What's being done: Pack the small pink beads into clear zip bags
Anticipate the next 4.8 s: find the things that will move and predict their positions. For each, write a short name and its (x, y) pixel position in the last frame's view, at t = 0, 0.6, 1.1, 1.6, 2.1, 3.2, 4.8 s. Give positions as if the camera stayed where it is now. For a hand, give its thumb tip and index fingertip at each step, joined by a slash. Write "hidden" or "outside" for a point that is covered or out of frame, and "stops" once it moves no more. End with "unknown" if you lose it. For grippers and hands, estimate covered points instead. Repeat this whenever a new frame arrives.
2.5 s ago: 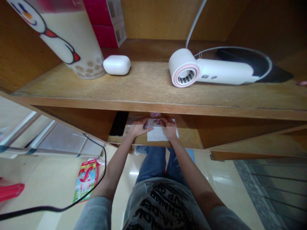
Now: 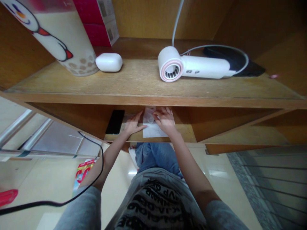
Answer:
clear zip bag: (150, 116) (155, 126) (155, 129) (155, 129) (157, 129) (158, 129) (152, 111)
left hand: (146, 126)/(142, 112) (151, 124)/(149, 125) (150, 125)/(148, 125) (149, 125)/(149, 126) (153, 126)/(152, 125) (157, 128)/(155, 127) (139, 123)/(139, 123)
right hand: (154, 116)/(153, 116) (160, 123)/(161, 117) (161, 126)/(160, 126) (161, 127)/(159, 128) (161, 126)/(160, 127) (159, 128)/(157, 128) (154, 109)/(155, 108)

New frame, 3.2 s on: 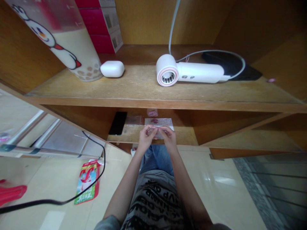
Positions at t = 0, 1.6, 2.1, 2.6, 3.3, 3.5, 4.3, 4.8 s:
clear zip bag: (158, 130) (153, 113) stops
clear zip bag: hidden hidden hidden hidden hidden (137, 120) (139, 120) (148, 124)
left hand: (157, 129)/(155, 129) (140, 125)/(140, 124) (143, 127)/(143, 125) (143, 127)/(143, 125) (142, 126)/(142, 125) (143, 123)/(141, 120) (143, 126)/(142, 116) (153, 130)/(151, 120)
right hand: (159, 130)/(158, 130) (155, 111)/(157, 110) (153, 107)/(154, 104) (154, 107)/(155, 104) (177, 113)/(175, 114) stops

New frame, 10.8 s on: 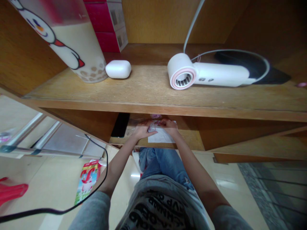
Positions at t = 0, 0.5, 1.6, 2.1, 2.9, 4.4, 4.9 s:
right hand: (160, 124)/(160, 124) (158, 125)/(160, 124) (161, 123)/(161, 123) (160, 123)/(160, 123) (158, 126)/(157, 125) (155, 127)/(155, 127) (153, 129)/(152, 130)

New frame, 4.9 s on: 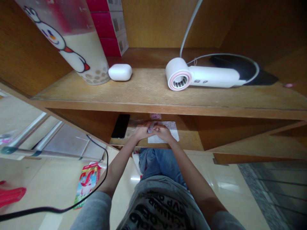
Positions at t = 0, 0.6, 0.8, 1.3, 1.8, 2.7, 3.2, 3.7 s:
clear zip bag: (152, 128) (156, 119) (160, 120) (162, 127) (163, 132) stops
left hand: (155, 133)/(152, 124) (155, 132)/(151, 119) (154, 125)/(152, 118) (160, 126)/(160, 127) (161, 128)/(161, 130) (159, 127)/(159, 129) (161, 129)/(160, 129) (162, 130)/(160, 130)
right hand: (153, 130)/(152, 131) (162, 120)/(162, 120) (166, 119)/(164, 118) (168, 124)/(166, 118) (169, 130)/(167, 131) (168, 128)/(166, 130) (166, 129)/(165, 130) (165, 131)/(163, 130)

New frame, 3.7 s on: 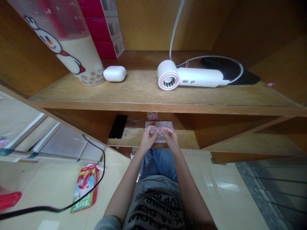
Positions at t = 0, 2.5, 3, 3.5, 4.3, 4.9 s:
clear zip bag: (159, 134) hidden (152, 118) stops
left hand: (158, 130)/(156, 130) (144, 122)/(145, 125) (144, 122)/(145, 125) (144, 122)/(145, 126) (147, 129)/(144, 116) (146, 129)/(143, 120)

